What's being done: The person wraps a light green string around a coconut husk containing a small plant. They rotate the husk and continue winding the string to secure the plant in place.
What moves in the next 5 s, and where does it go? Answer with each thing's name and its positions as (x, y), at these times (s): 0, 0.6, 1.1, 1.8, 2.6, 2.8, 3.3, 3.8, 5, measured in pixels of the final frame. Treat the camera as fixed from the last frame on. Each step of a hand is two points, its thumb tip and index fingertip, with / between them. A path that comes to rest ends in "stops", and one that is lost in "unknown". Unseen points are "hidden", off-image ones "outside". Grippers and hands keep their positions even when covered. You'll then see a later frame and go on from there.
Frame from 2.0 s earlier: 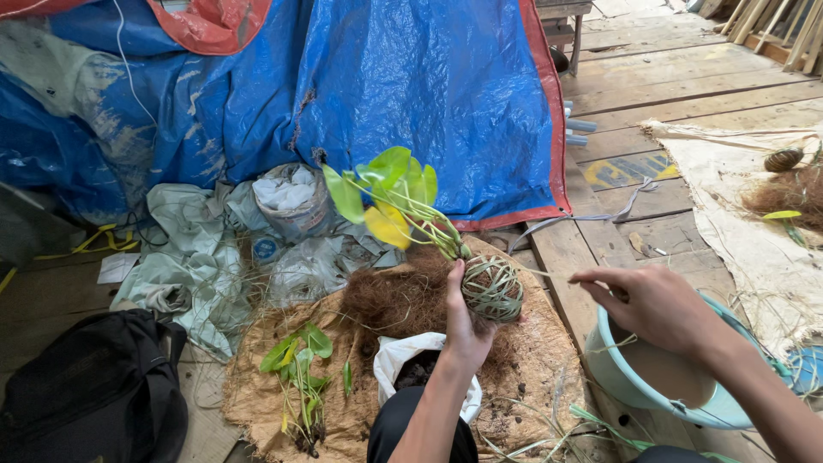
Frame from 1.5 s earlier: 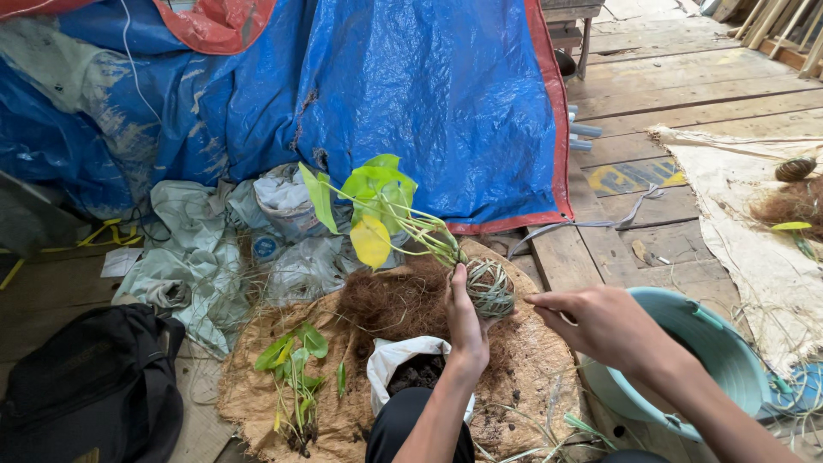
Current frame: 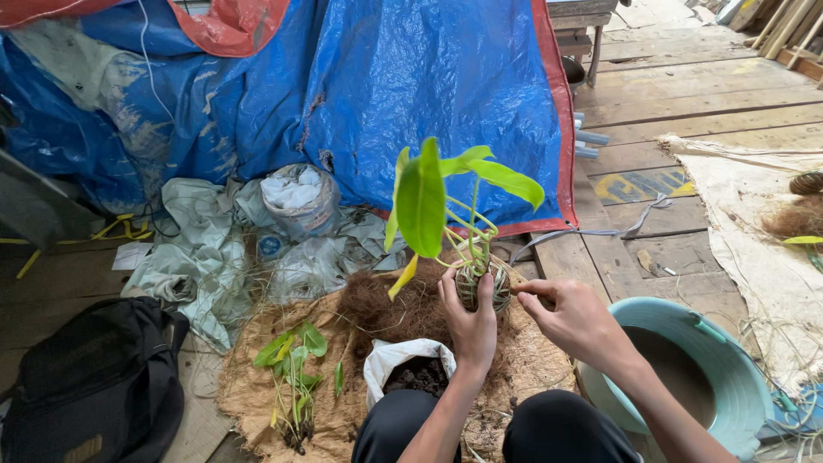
small leafy plant in coconut husk ball: (482, 283) (491, 286) (510, 290) (483, 312) (459, 301) (469, 296) (462, 290) (464, 296) (450, 298)
light green string: (509, 291) (507, 282) (513, 281) (521, 293) (492, 315) (497, 306) (494, 310) (497, 312) (481, 327)
left hand: (487, 274)/(466, 266) (496, 288)/(457, 267) (488, 314)/(469, 277) (471, 298)/(484, 291) (447, 294)/(447, 281) (453, 295)/(456, 276) (443, 293)/(438, 273) (462, 302)/(448, 279) (426, 289)/(461, 278)
right hand: (520, 295)/(515, 285) (503, 294)/(513, 287) (503, 292)/(529, 291) (531, 291)/(528, 285) (498, 327)/(501, 320) (503, 316)/(509, 314) (501, 324)/(507, 320) (503, 325)/(507, 320) (485, 329)/(493, 356)

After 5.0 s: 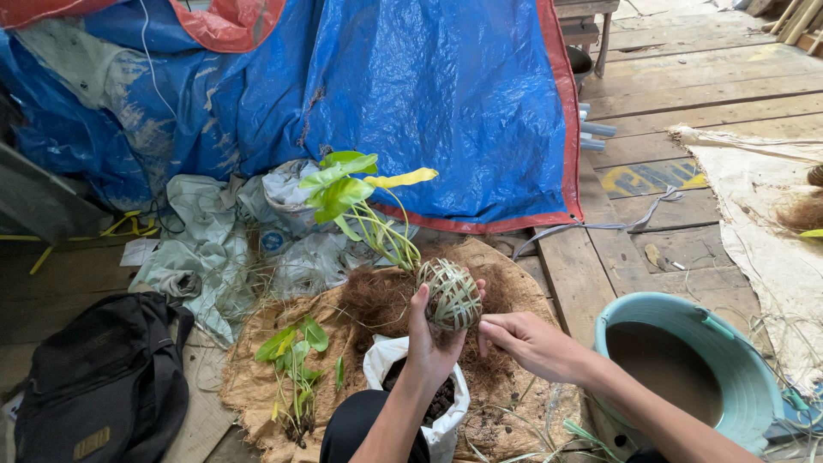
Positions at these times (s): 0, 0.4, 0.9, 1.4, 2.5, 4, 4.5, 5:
small leafy plant in coconut husk ball: (447, 293) (449, 296) (474, 286) (459, 296) (431, 293) (488, 323) (498, 345) (499, 361)
light green string: (478, 323) (473, 325) (494, 318) (481, 330) (468, 336) (505, 310) (514, 327) (509, 326)
left hand: (422, 284)/(459, 274) (417, 290)/(461, 283) (437, 286)/(447, 277) (466, 303)/(434, 285) (419, 280)/(433, 281) (487, 330)/(485, 303) (476, 343)/(507, 319) (475, 347)/(514, 325)
right hand: (482, 325)/(491, 352) (475, 332)/(465, 331) (495, 329)/(494, 292) (482, 342)/(496, 293) (488, 348)/(497, 341) (510, 318)/(513, 306) (519, 333)/(527, 314) (511, 334)/(522, 315)

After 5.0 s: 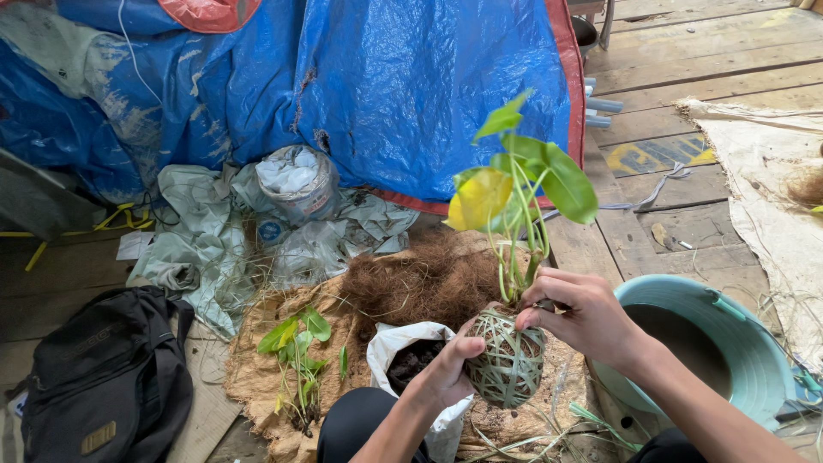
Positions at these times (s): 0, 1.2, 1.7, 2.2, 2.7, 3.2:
small leafy plant in coconut husk ball: (505, 351) (512, 340) (504, 342) (490, 326) (486, 321) (468, 300)
light green string: (516, 316) (520, 301) (518, 301) (512, 297) (516, 302) (499, 318)
left hand: (481, 338)/(519, 314) (477, 318)/(512, 302) (486, 332)/(512, 305) (468, 313)/(502, 310) (465, 306)/(495, 291) (439, 282)/(473, 276)
right hand: (518, 324)/(528, 304) (528, 304)/(533, 295) (526, 305)/(530, 294) (517, 298)/(519, 294) (520, 308)/(519, 300) (502, 328)/(486, 317)

